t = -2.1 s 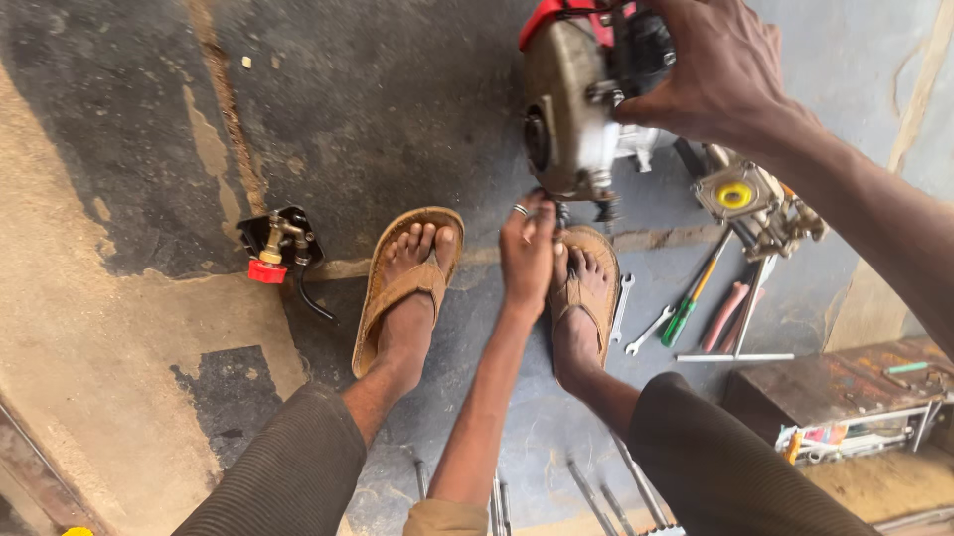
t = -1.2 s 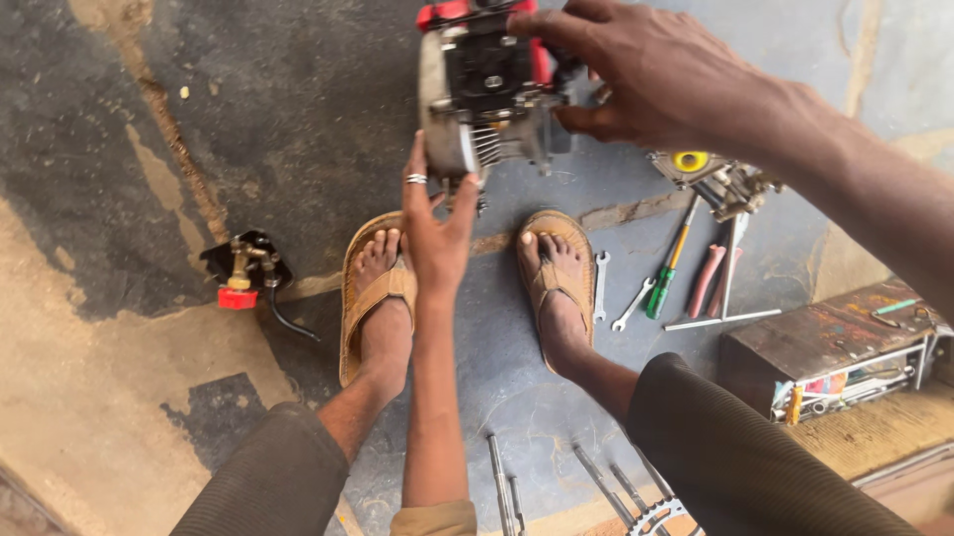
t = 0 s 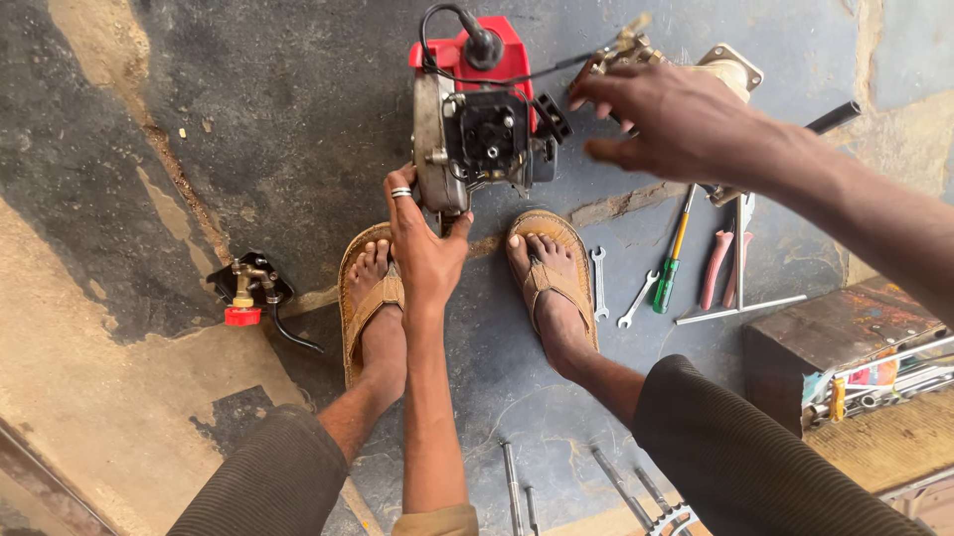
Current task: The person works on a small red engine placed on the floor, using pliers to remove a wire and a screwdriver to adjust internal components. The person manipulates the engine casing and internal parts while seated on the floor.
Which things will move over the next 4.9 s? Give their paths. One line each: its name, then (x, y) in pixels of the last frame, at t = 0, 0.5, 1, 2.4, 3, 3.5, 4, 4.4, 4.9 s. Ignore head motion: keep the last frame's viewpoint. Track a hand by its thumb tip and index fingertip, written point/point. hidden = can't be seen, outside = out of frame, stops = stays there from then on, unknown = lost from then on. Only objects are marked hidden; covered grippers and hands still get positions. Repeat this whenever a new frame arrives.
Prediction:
small engine with red cover: (477, 122) (475, 126) (470, 128) (496, 150) (504, 167) (505, 162) (528, 172) stops
pink-handled pliers: (726, 259) (726, 259) (726, 259) (726, 259) (726, 259) (726, 259) (726, 259) (743, 252) (747, 272)
black spark plug cap with wire: (481, 48) (481, 48) (481, 48) (552, 115) (576, 161) (581, 179) stops
left hand: (472, 211)/(421, 170) (470, 216)/(413, 169) (519, 203)/(394, 103) (582, 178)/(508, 143) (579, 201)/(527, 186) (571, 213)/(525, 183) (572, 244)/(548, 175) (578, 233)/(566, 171) (589, 206)/(572, 169)
right hand: (588, 151)/(573, 92) (546, 139)/(555, 121) (581, 152)/(535, 123) (534, 64)/(545, 83) (552, 106)/(558, 132) (592, 152)/(593, 129) (712, 287)/(735, 265) (735, 285)/(729, 278) (724, 336)/(728, 319)

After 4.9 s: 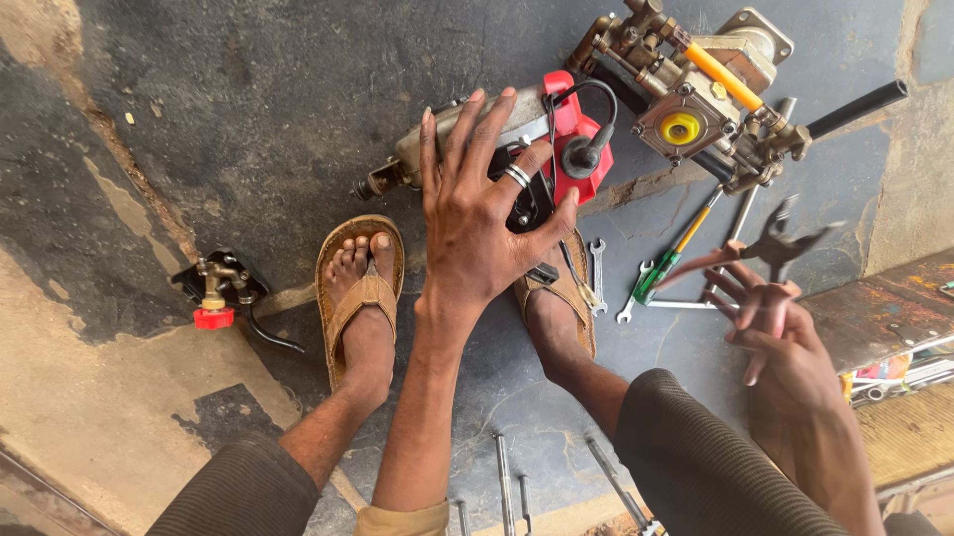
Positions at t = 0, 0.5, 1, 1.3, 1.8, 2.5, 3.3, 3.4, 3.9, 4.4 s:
pink-handled pliers: (766, 265) (616, 272) (597, 255) (603, 249) (615, 249) (629, 264) (674, 225) (666, 227) (668, 235) (667, 201)
black spark plug cap with wire: (581, 155) (581, 155) (581, 155) (583, 159) (582, 163) (580, 182) (627, 150) (613, 170) (621, 199) (640, 133)
left hand: (574, 200)/(554, 155) (557, 196)/(548, 154) (555, 195)/(551, 155) (559, 199)/(552, 160) (556, 205)/(552, 168) (544, 201)/(543, 181) (548, 191)/(549, 172) (548, 194)/(547, 174) (549, 197)/(549, 180) (563, 190)/(604, 107)
right hand: (735, 331)/(741, 314) (633, 355)/(603, 311) (611, 321)/(580, 281) (623, 335)/(603, 291) (641, 335)/(564, 282) (683, 362)/(577, 289) (677, 283)/(703, 222) (656, 255)/(705, 211) (648, 244)/(696, 229) (670, 262)/(651, 209)

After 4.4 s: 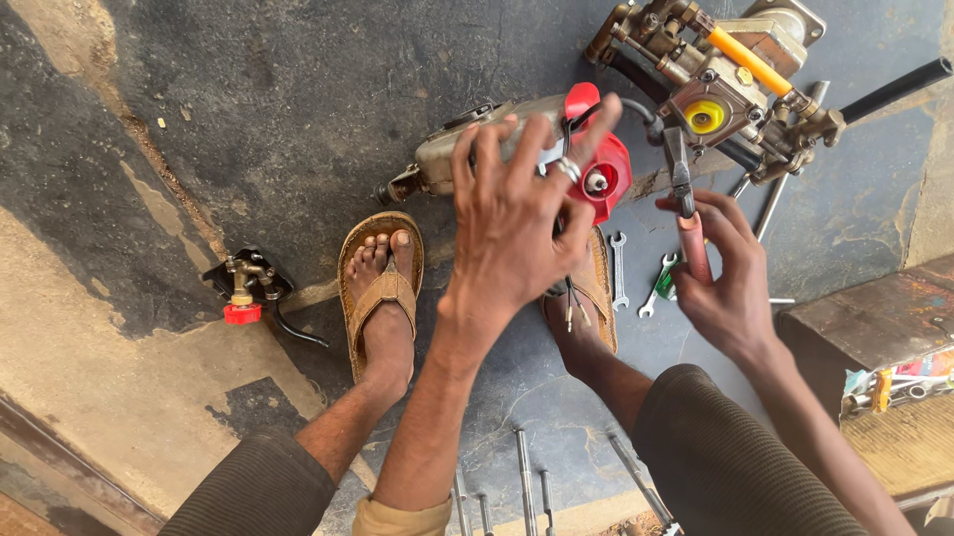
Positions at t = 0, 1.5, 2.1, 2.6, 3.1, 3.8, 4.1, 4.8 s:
small engine with red cover: (519, 170) (551, 184) (545, 175) (541, 183) (536, 171) (556, 148) (558, 160) (513, 168)
black spark plug cap with wire: (657, 130) (635, 169) (602, 257) (538, 261) (494, 179) (502, 127) (481, 156) (408, 174)
left hand: (574, 191)/(614, 106) (544, 218)/(568, 152) (581, 217)/(566, 182) (539, 197)/(538, 185) (528, 127)/(532, 118) (563, 94)/(547, 108) (530, 121)/(519, 135) (475, 143)/(475, 140)
right hand: (690, 262)/(669, 208) (649, 225)/(668, 168) (624, 245)/(610, 210) (599, 245)/(585, 120) (583, 189)/(579, 108) (619, 119)/(609, 81) (600, 105)/(604, 84) (596, 300)/(588, 283)

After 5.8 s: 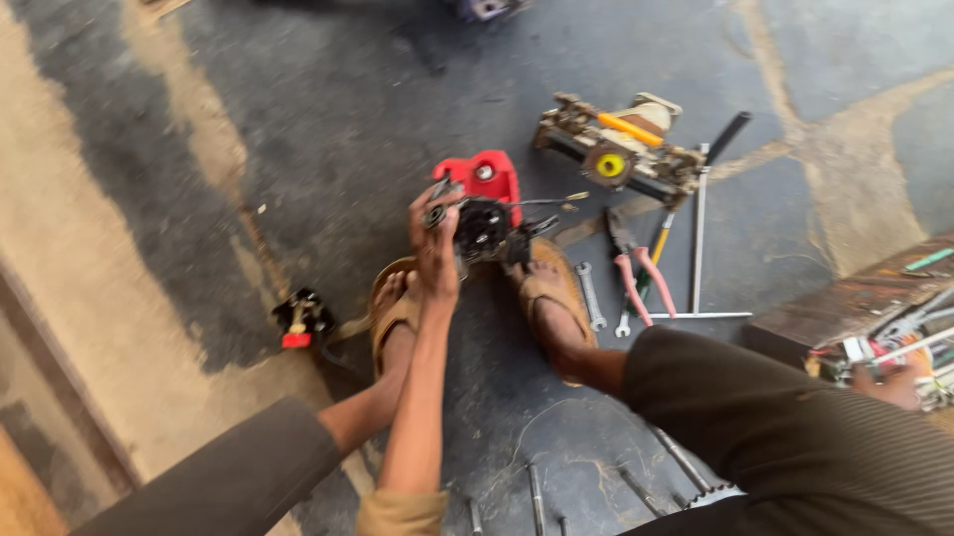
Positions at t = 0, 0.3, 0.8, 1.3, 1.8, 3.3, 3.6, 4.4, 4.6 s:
small engine with red cover: (477, 211) (451, 215) (376, 226) (343, 215) (359, 185) (340, 175) (334, 173) (321, 168) (320, 169)
teal T-handle screwdriver: hidden (841, 206) (404, 230) (341, 208) (349, 164) hidden (285, 134) (267, 130) (267, 124)
black spark plug cap with wire: (437, 216) (416, 215) (345, 228) (318, 222) (333, 189) (306, 176) (280, 180) (277, 168) (272, 157)
left hand: (449, 213)/(444, 192) (436, 212)/(429, 199) (363, 225)/(356, 201) (339, 217)/(317, 192) (351, 185)/(325, 162) (307, 179)/(307, 162) (280, 178)/(248, 157) (288, 172)/(257, 148) (281, 180)/(274, 150)
right hand: (719, 256)/(725, 252) (708, 209)/(708, 196) (402, 252)/(408, 233) (352, 230)/(337, 202) (370, 182)/(374, 166) (331, 127)/(305, 93) (326, 181)/(293, 169) (307, 165)/(274, 164) (309, 168)/(278, 147)

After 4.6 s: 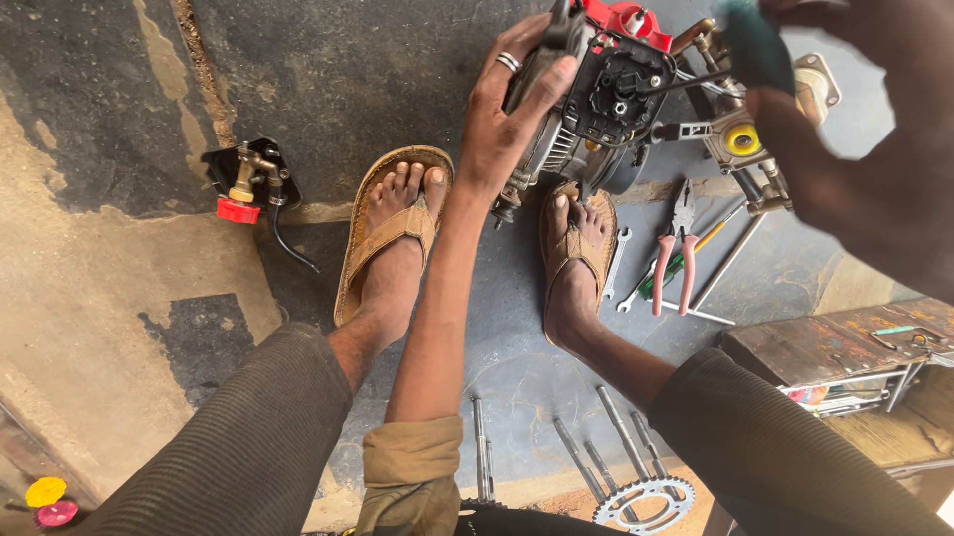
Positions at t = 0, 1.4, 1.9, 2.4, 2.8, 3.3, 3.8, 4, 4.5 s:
small engine with red cover: (604, 92) (604, 101) (600, 102) (606, 112) (581, 115) (590, 112) (575, 125) (569, 127) (593, 165)
teal T-handle screwdriver: (754, 52) (787, 45) (775, 107) (740, 86) hidden hidden hidden (763, 103) (681, 106)
left hand: (562, 74)/(558, 20) (557, 107)/(537, 61) (560, 113)/(535, 68) (558, 117)/(539, 58) (530, 115)/(487, 38) (557, 104)/(525, 30) (541, 131)/(493, 67) (538, 138)/(494, 76) (604, 166)/(615, 103)
right hand: (731, 143)/(734, 92) (769, 103)/(767, 52) (766, 126)/(742, 119) (675, 150)/(684, 92) (557, 215)/(581, 180) (560, 224)/(585, 185) (561, 219)/(581, 181) (596, 187)/(596, 135) (697, 157)/(702, 111)

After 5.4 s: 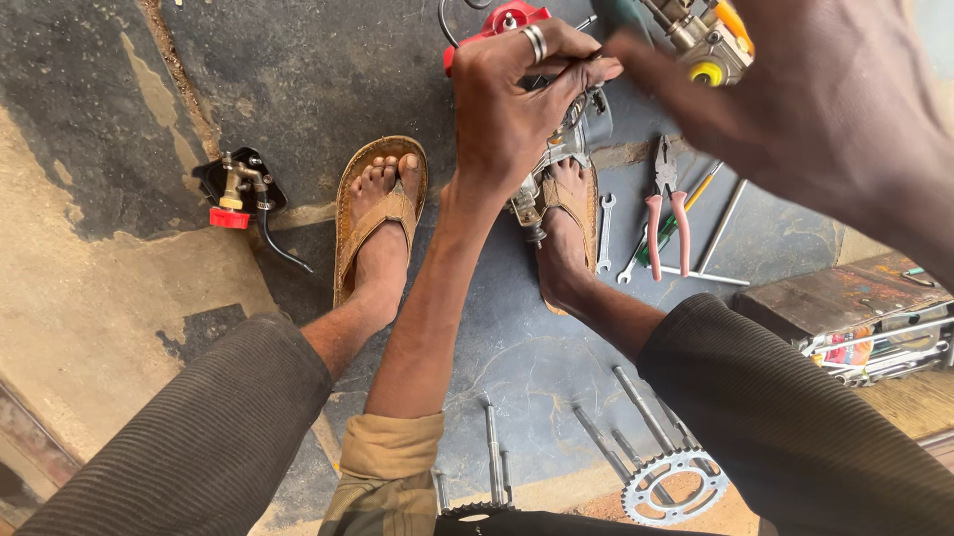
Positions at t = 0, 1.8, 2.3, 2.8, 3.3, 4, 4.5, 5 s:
teal T-handle screwdriver: (620, 18) (636, 46) (632, 34) (632, 37) (630, 39) (636, 31) (637, 45) (625, 40)
left hand: (609, 62)/(594, 52) (605, 74)/(604, 48) (608, 72)/(599, 46) (605, 72)/(594, 48) (602, 83)/(593, 53) (549, 66)/(551, 34) (612, 79)/(621, 40) (600, 75)/(607, 53)

